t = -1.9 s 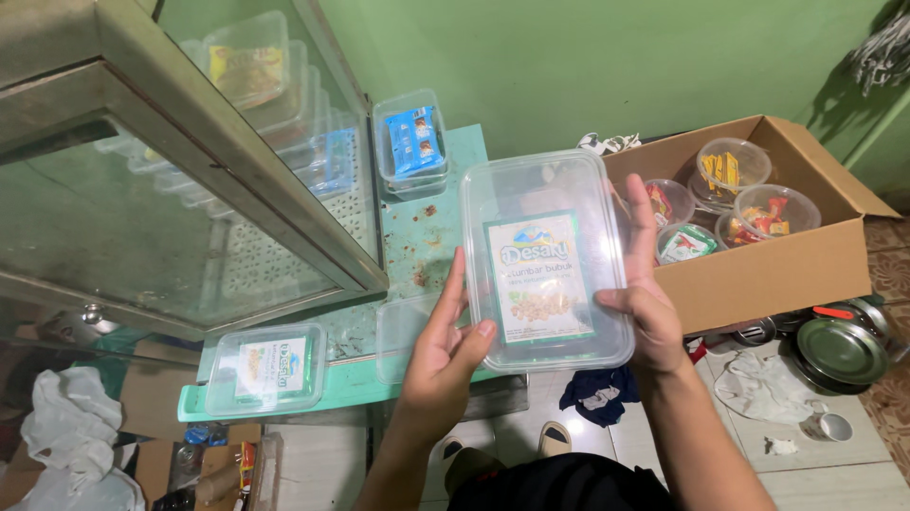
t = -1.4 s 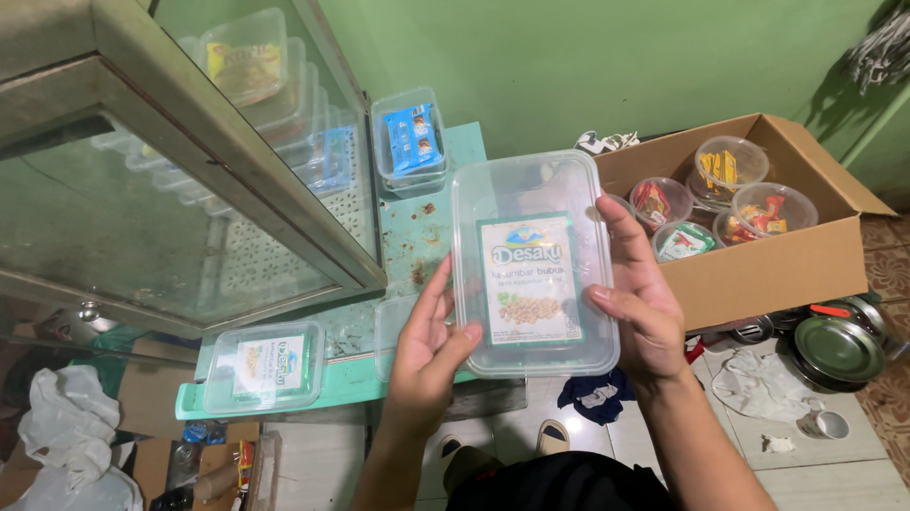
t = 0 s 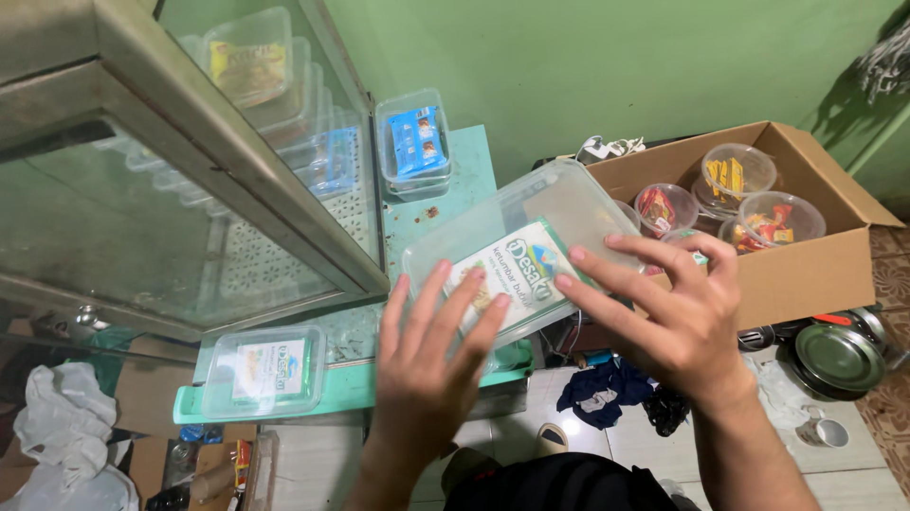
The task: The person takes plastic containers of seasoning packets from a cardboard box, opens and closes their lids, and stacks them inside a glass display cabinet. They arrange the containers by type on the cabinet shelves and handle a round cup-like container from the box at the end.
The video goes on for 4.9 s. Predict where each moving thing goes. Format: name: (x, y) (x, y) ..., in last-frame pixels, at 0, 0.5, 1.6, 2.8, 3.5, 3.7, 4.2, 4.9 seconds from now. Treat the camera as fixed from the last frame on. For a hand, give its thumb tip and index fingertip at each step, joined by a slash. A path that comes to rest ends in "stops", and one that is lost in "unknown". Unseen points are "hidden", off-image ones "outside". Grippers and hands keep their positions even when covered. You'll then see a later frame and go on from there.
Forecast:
clear lidded container with Desaku seasoning packets: (515, 264) (522, 289) (499, 258) (546, 257) (519, 249) (519, 249) (494, 251) (503, 305)
left hand: (488, 340)/(501, 295) (430, 341)/(463, 301) (457, 316)/(470, 307) (482, 312)/(461, 301) (466, 325)/(471, 315) (465, 325)/(463, 309) (487, 325)/(494, 312) (464, 364)/(470, 340)
right hand: (581, 308)/(561, 277) (628, 298)/(607, 291) (588, 316)/(587, 289) (586, 293)/(577, 272) (610, 278)/(613, 267) (614, 280)/(609, 269) (575, 337)/(565, 324) (589, 311)/(598, 300)

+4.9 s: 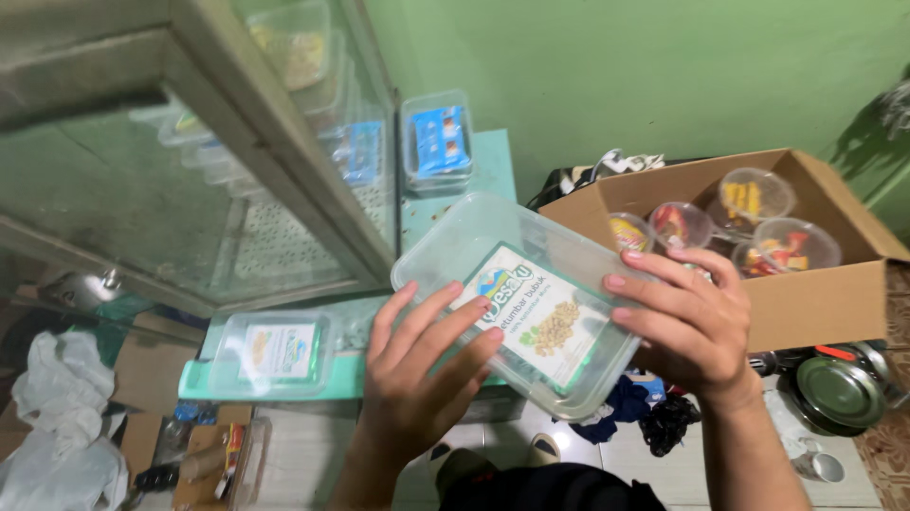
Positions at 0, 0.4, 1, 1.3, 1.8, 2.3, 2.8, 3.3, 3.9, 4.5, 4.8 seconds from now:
clear lidded container with Desaku seasoning packets: (523, 305) (361, 364) (243, 357) (239, 346) stops
clear container with blue packets: (437, 139) (437, 139) (437, 139) (437, 139) (435, 132) (441, 136) (460, 236) (451, 260) (449, 269) (449, 264) (456, 259)
clear rectangular plastic lid: (461, 342) (461, 342) (461, 342) (461, 342) (461, 342) (461, 342) (461, 342) (461, 342) (453, 346) (455, 337) (460, 323)
left hand: (478, 360)/(489, 336) (325, 429)/(334, 405) (253, 410)/(254, 385) (340, 404)/(336, 374) (445, 376)/(445, 353) (446, 319)/(439, 296) (433, 301)/(423, 269) (416, 335)/(406, 296) (412, 342)/(401, 303) (410, 342)/(401, 298) (419, 344)/(405, 294)
right hand: (607, 319)/(619, 309) (456, 348)/(437, 339) (353, 367)/(340, 365) (464, 201)/(465, 184) (468, 167)/(466, 156) (485, 185)/(482, 174) (525, 295)/(535, 246) (473, 380)/(453, 319) (473, 370)/(464, 353) (480, 350)/(461, 303) (510, 306)/(497, 280)

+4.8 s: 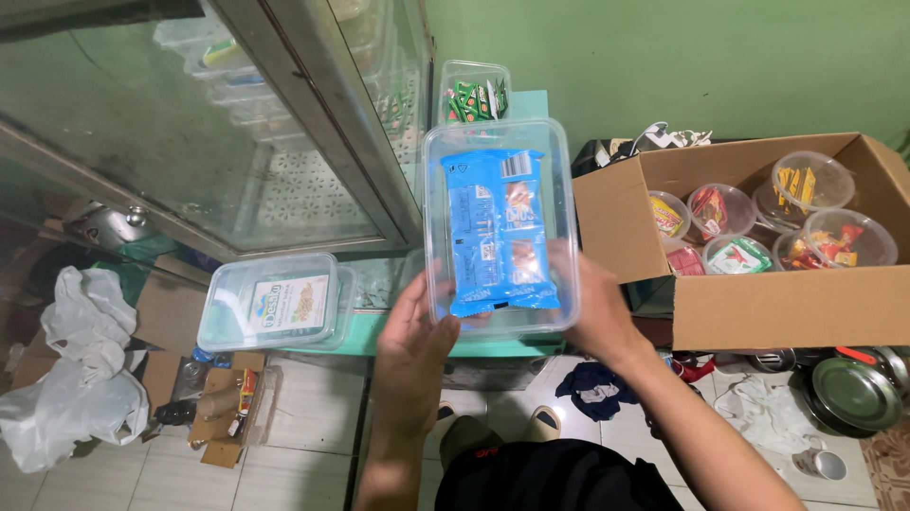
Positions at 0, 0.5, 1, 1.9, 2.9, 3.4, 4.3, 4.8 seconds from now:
clear container with blue packets: (500, 229) (514, 209) (549, 212) (555, 217) (538, 224) (543, 237) (570, 265) (563, 248)
clear rectangular plastic lid: (491, 295) (675, 158) (564, 196) (552, 211) (534, 218) (538, 231) (563, 261) (555, 244)
left hand: (457, 315)/(442, 262) (472, 306)/(452, 247) (503, 295)/(484, 240) (512, 302)/(497, 258) (519, 340)/(437, 254) (478, 311)/(495, 291) (489, 317)/(490, 309) (505, 317)/(504, 292)
right hand: (548, 282)/(537, 254) (741, 213)/(742, 191) (644, 251)/(649, 215) (634, 257)/(634, 243) (592, 292)/(585, 277) (590, 320)/(602, 285) (606, 270)/(624, 255) (617, 265)/(605, 250)

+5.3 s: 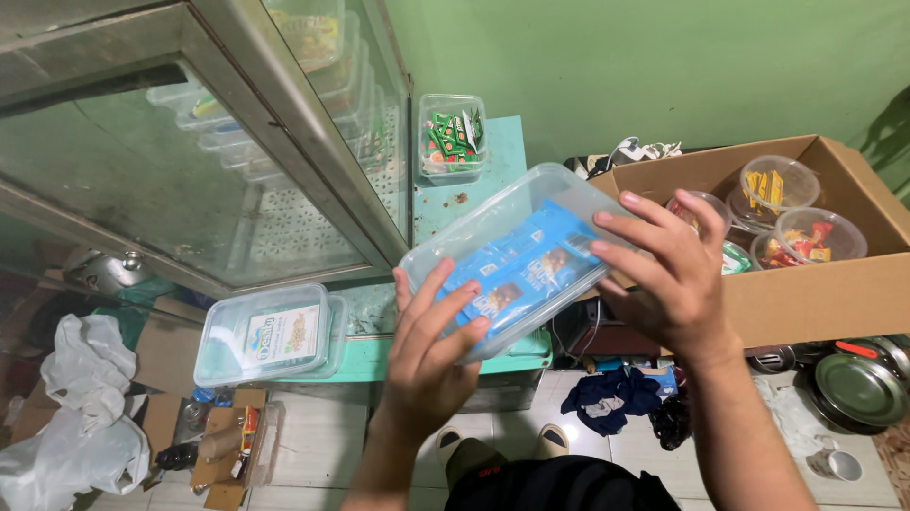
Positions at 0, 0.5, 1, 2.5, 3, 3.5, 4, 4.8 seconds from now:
clear container with blue packets: (519, 263) (516, 243) (503, 258) (509, 253) (439, 287) (258, 332) (253, 334) (246, 325)
clear rectangular plastic lid: (519, 258) (515, 239) (503, 255) (509, 250) (439, 284) (257, 329) (252, 331) (243, 325)
left hand: (479, 332)/(480, 322) (481, 321)/(474, 295) (466, 306)/(466, 297) (496, 337)/(512, 307) (371, 344)/(353, 333) (268, 392)/(188, 338) (262, 388)/(205, 332) (509, 342)/(498, 294)
right hand: (591, 272)/(594, 248) (589, 263)/(582, 253) (570, 311)/(564, 292) (561, 303)/(553, 289) (560, 318)/(540, 219) (365, 396)/(334, 314) (350, 382)/(329, 315) (474, 196)/(471, 169)

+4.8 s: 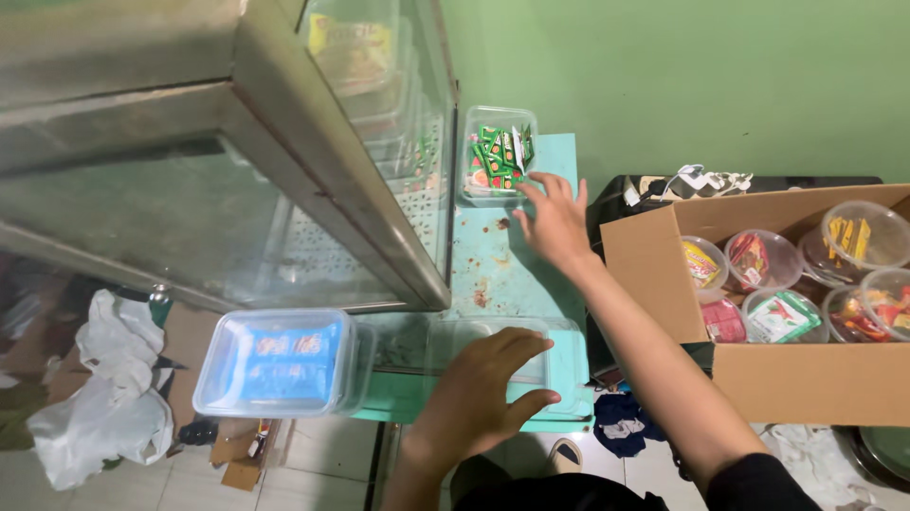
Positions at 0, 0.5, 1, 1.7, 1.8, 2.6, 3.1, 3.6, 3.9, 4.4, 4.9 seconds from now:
clear container with green ketchup sachets: (499, 153) (519, 198) (534, 239) (549, 320) (545, 328) (532, 345) (566, 347) (557, 341) (548, 343) (553, 339) (565, 344)
clear rectangular plastic lid: (488, 351) (488, 351) (488, 351) (488, 351) (488, 351) hidden hidden hidden (506, 357) (512, 365) (517, 360)
left hand: (555, 401)/(546, 344) (551, 393)/(542, 339) (503, 320)/(482, 281) (478, 341)/(478, 291) (469, 345)/(474, 296) (460, 364)/(471, 314) (474, 361)/(485, 306) (470, 358)/(479, 305) (466, 360)/(474, 307) (469, 358)/(479, 309) (474, 358)/(484, 306)
right hand: (519, 215)/(520, 186) (535, 243)/(539, 236) (560, 275)/(562, 275) (585, 359)/(621, 302) (566, 377)/(572, 314) (523, 417)/(511, 365) (573, 337)/(568, 319) (527, 375)/(508, 352) (524, 377)/(496, 364) (518, 368)/(495, 340) (541, 305)/(491, 309)

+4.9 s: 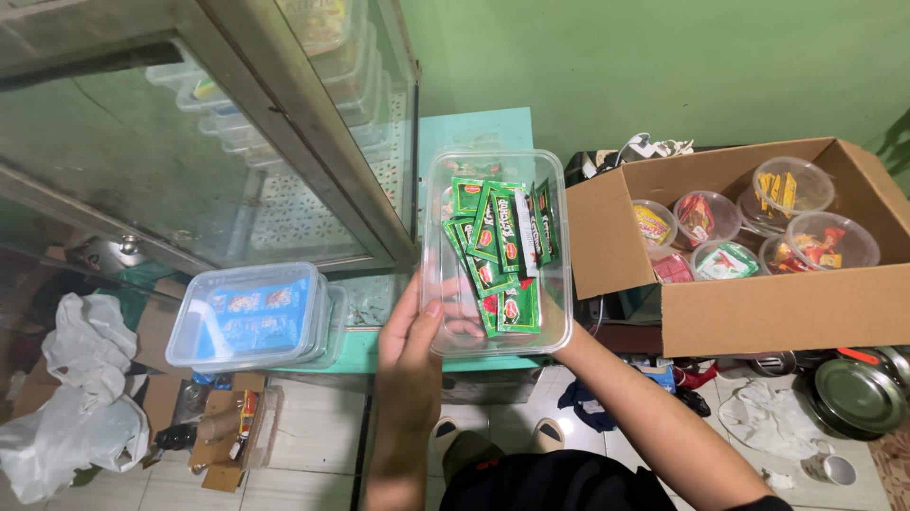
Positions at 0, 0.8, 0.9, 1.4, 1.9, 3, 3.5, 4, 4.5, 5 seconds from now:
clear container with green ketchup sachets: (496, 253) (497, 235) (501, 230) (524, 229) (533, 224) (520, 223) (506, 226) (501, 228) (506, 221) (497, 221)
clear rectangular plastic lid: (481, 312) (629, 184) (666, 163) (547, 197) (533, 220) (520, 220) (506, 223) (502, 225) (506, 218) (497, 218)
left hand: (433, 302)/(441, 257) (454, 299)/(432, 238) (462, 294)/(439, 234) (496, 291)/(474, 238) (512, 323)/(485, 244) (509, 303)/(536, 269) (501, 307)/(526, 278) (495, 308)/(519, 280) (483, 301)/(505, 275) (489, 297)/(499, 272)
right hand: (499, 259)/(453, 268) (689, 214)/(661, 220) (719, 210)/(695, 204) (608, 246)/(601, 213) (602, 253)/(585, 212) (560, 340)/(617, 222) (558, 308)/(537, 294) (549, 311)/(531, 300) (545, 309)/(524, 298) (538, 317)/(512, 308)

